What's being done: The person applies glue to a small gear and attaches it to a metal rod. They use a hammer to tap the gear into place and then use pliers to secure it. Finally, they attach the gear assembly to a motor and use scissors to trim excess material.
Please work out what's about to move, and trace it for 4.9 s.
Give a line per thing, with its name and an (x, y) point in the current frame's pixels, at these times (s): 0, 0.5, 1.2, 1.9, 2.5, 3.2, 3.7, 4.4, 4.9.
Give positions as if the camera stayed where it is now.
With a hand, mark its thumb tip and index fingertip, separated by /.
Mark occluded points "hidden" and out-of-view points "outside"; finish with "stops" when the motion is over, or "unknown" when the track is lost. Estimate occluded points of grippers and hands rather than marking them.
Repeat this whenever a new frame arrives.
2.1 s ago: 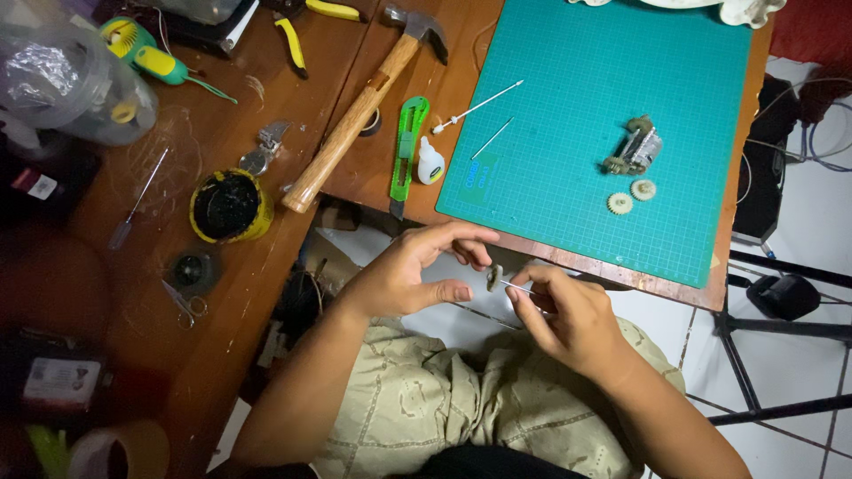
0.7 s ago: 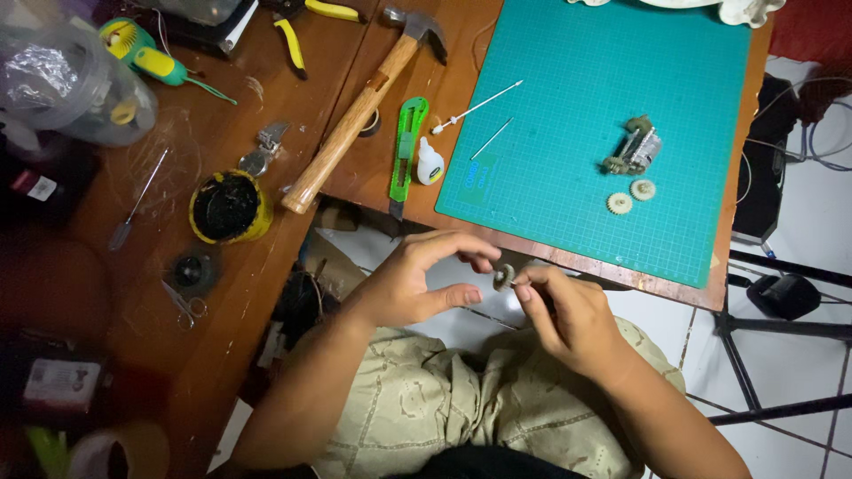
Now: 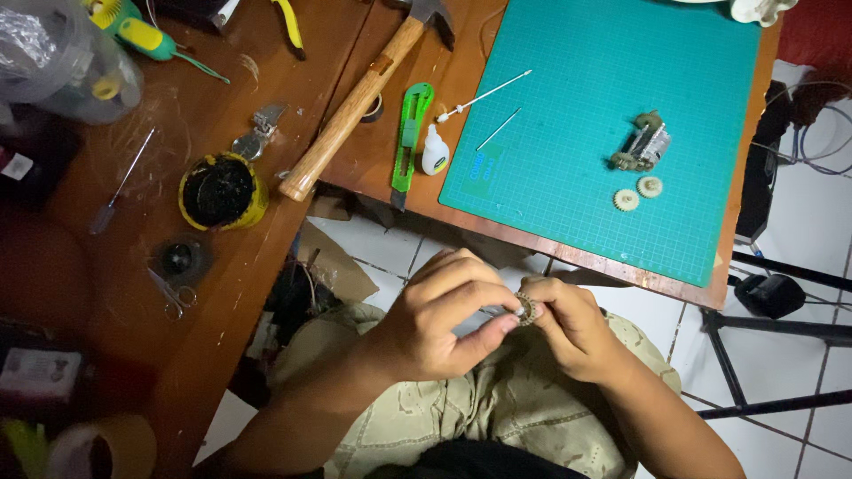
small gear on a metal rod: (524, 310) (516, 307) (520, 300) (511, 296) (536, 268) (546, 273) (578, 277) (584, 299) (579, 297)
yellow-handled wire stripper pliers: (289, 16) (289, 16) (289, 16) (289, 16) (289, 16) hidden hidden (547, 313) (532, 309)
left hand: (514, 321)/(510, 302) (499, 312)/(498, 298) (486, 305)/(482, 290) (492, 294)/(492, 280) (317, 50)/(281, 48) outside unknown
right hand: (530, 304)/(525, 301) (528, 307)/(528, 298) (534, 299)/(527, 297) (526, 299)/(521, 289) (546, 276)/(537, 270) (557, 277)/(547, 273) (579, 281)/(574, 275) (575, 294)/(574, 288) (579, 289)/(583, 286)

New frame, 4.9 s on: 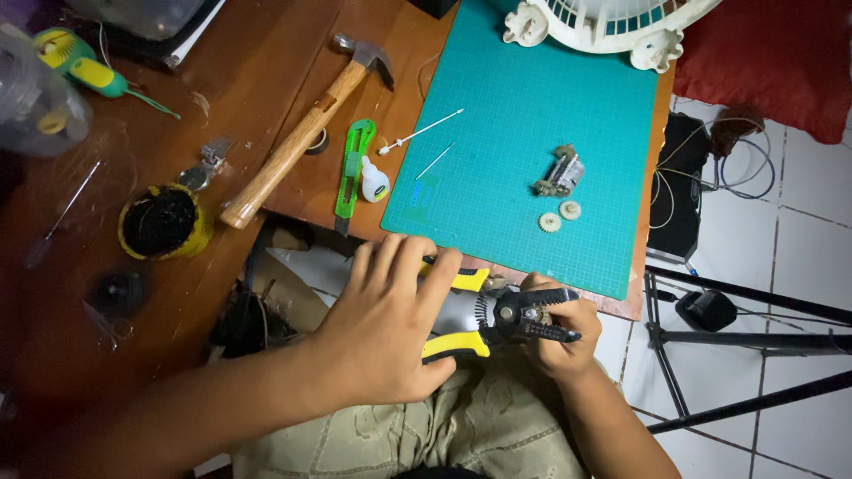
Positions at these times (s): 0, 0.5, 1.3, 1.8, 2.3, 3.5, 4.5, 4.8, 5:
yellow-handled wire stripper pliers: (487, 315) (484, 317) (466, 324) (468, 322) (450, 331) (461, 330) (401, 305) (436, 336) (439, 335)
left hand: (450, 363)/(453, 256) (451, 364)/(452, 261) (442, 375)/(440, 284) (447, 364)/(439, 300) (436, 373)/(427, 292) (459, 381)/(441, 290) (421, 354)/(402, 307) (433, 381)/(417, 315) (432, 382)/(417, 319)
right hand: (533, 309)/(536, 305) (535, 307)/(535, 309) (534, 316)/(534, 314) (532, 305)/(531, 306) (524, 313)/(518, 309) (532, 313)/(530, 313) (529, 303)/(522, 309) stops

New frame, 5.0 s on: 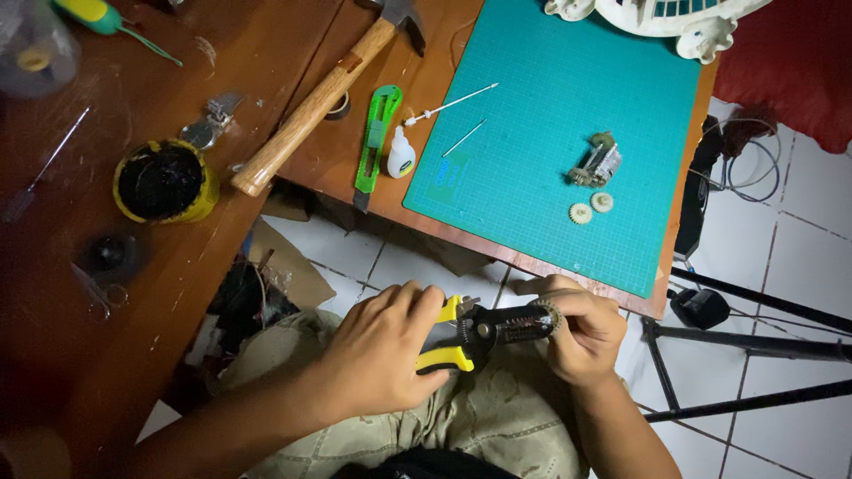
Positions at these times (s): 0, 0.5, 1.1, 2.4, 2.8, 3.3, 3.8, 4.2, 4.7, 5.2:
small gear on a metal rod: (547, 317) (554, 302) (537, 325) (524, 330) (526, 331) (521, 328) (517, 324) (514, 319) (512, 313) (508, 299)
yellow-handled wire stripper pliers: (467, 331) (445, 320) (480, 328) (473, 338) (476, 339) (471, 338) (468, 338) (467, 342) (465, 334) (459, 324)
left hand: (442, 374)/(432, 307) (438, 368)/(427, 304) (451, 379)/(447, 278) (476, 405)/(438, 301) (478, 403)/(438, 306) (472, 395)/(436, 309) (468, 392)/(440, 309) (468, 389)/(441, 320) (466, 381)/(444, 319) (463, 367)/(438, 312)
right hand: (543, 309)/(540, 310) (553, 302)/(547, 306) (533, 317)/(530, 317) (531, 324)/(532, 323) (532, 324)/(535, 325) (527, 324)/(530, 320) (527, 324)/(527, 321) (523, 320)/(525, 321) (516, 319)/(519, 318) (520, 311)/(518, 307)

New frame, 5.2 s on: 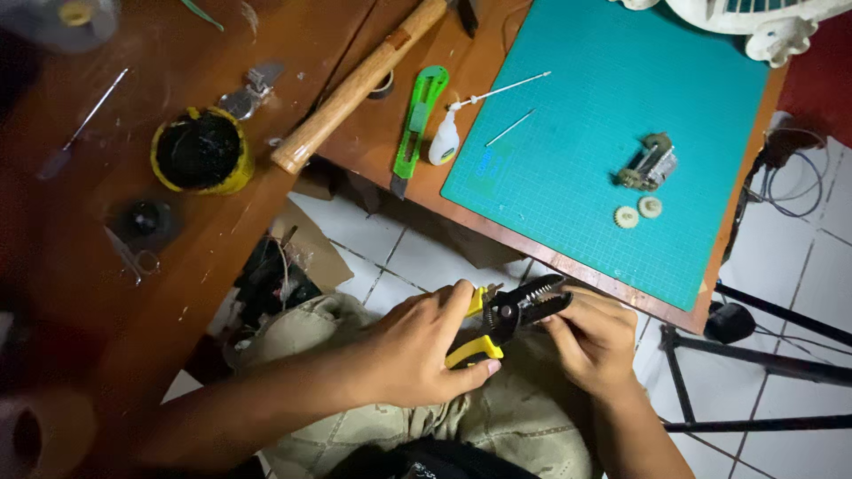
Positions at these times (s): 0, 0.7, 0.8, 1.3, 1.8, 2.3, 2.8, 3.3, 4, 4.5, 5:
small gear on a metal rod: (538, 299) (538, 306) (542, 306) (552, 312) (555, 302) (539, 300) (523, 285) (527, 301) (529, 312) (567, 313) (574, 312)
yellow-handled wire stripper pliers: (489, 322) (490, 333) (493, 332) (493, 340) (494, 335) (489, 322) (486, 297) (402, 318) (453, 343) (443, 346) (394, 296)
left hand: (490, 367)/(467, 307) (503, 387)/(480, 305) (508, 386)/(484, 311) (504, 393)/(490, 335) (506, 386)/(500, 337) (502, 373)/(491, 342) (499, 351)/(484, 322) (428, 360)/(419, 310) (444, 389)/(424, 334) (440, 385)/(431, 314) (428, 341)/(392, 260)
right hand: (550, 313)/(549, 308) (556, 309)/(560, 301) (555, 309)/(561, 303) (554, 307)/(552, 302) (556, 305)/(544, 304) (551, 299)/(540, 300) (535, 291)/(531, 298) (538, 303)/(529, 295) (544, 311)/(539, 298) (566, 304)/(560, 303) (565, 316)/(559, 311)

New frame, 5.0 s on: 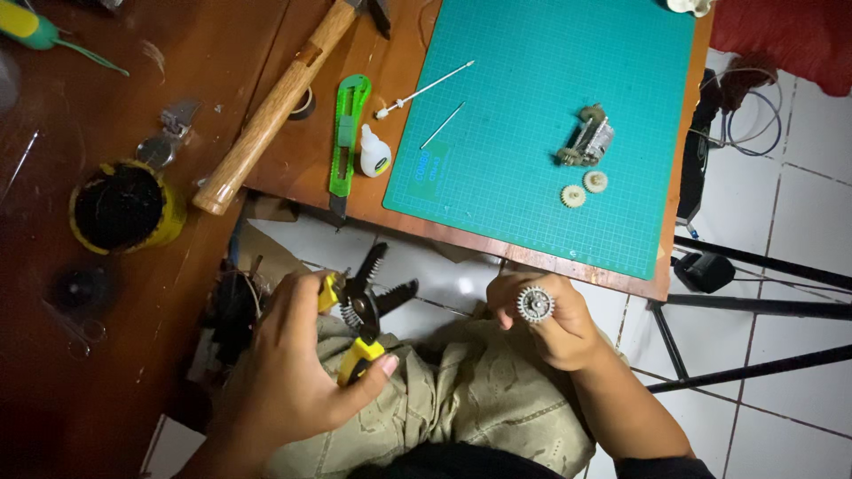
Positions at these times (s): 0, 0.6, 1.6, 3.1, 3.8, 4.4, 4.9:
small gear on a metal rod: (535, 303) (530, 243) (527, 248) (506, 248) (500, 249) (500, 270) (487, 290)
yellow-handled wire stripper pliers: (351, 317) (219, 112) outside outside stops
left hand: (388, 359)/(339, 283) (250, 156)/(145, 108) outside (426, 141)/(436, 81) (483, 257)/(501, 227) (490, 288)/(517, 258) (489, 314)/(493, 279)
right hand: (526, 309)/(520, 305) (539, 257)/(530, 231) (526, 267)/(524, 237) (509, 270)/(512, 263) (519, 261)/(502, 269) (512, 271)/(497, 279) (503, 289)/(495, 296)

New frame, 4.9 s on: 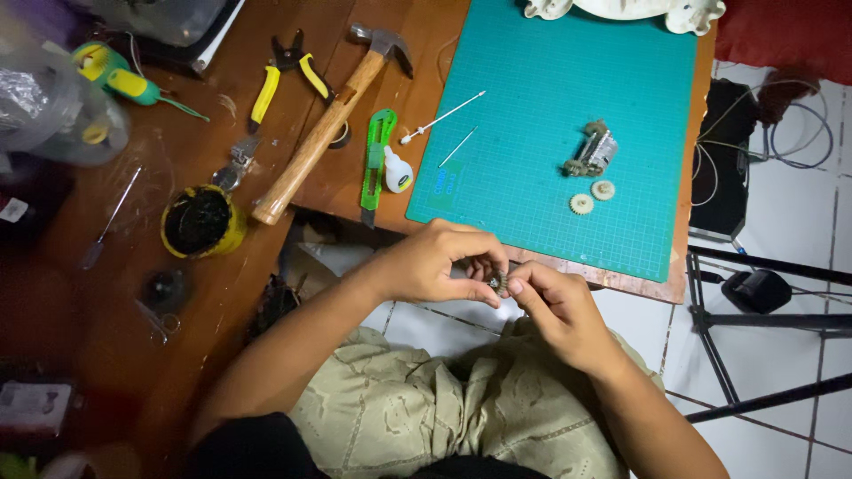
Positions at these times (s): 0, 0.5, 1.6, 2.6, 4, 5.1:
small gear on a metal rod: (498, 285) (544, 265) (539, 287) (530, 282) (540, 255) (494, 293)
small white glue bottle: (397, 172) (397, 172) (469, 268) (468, 264) (397, 196) (406, 188)
left hand: (496, 303)/(499, 272) (400, 183)/(363, 134) (449, 297)/(449, 274) (451, 291)/(446, 271) (402, 212)/(386, 196) (486, 308)/(507, 288)
right hand: (515, 285)/(510, 293) (550, 270)/(539, 275) (548, 293)/(537, 301) (543, 288)/(530, 295) (552, 284)/(538, 280) (519, 306)/(514, 298)

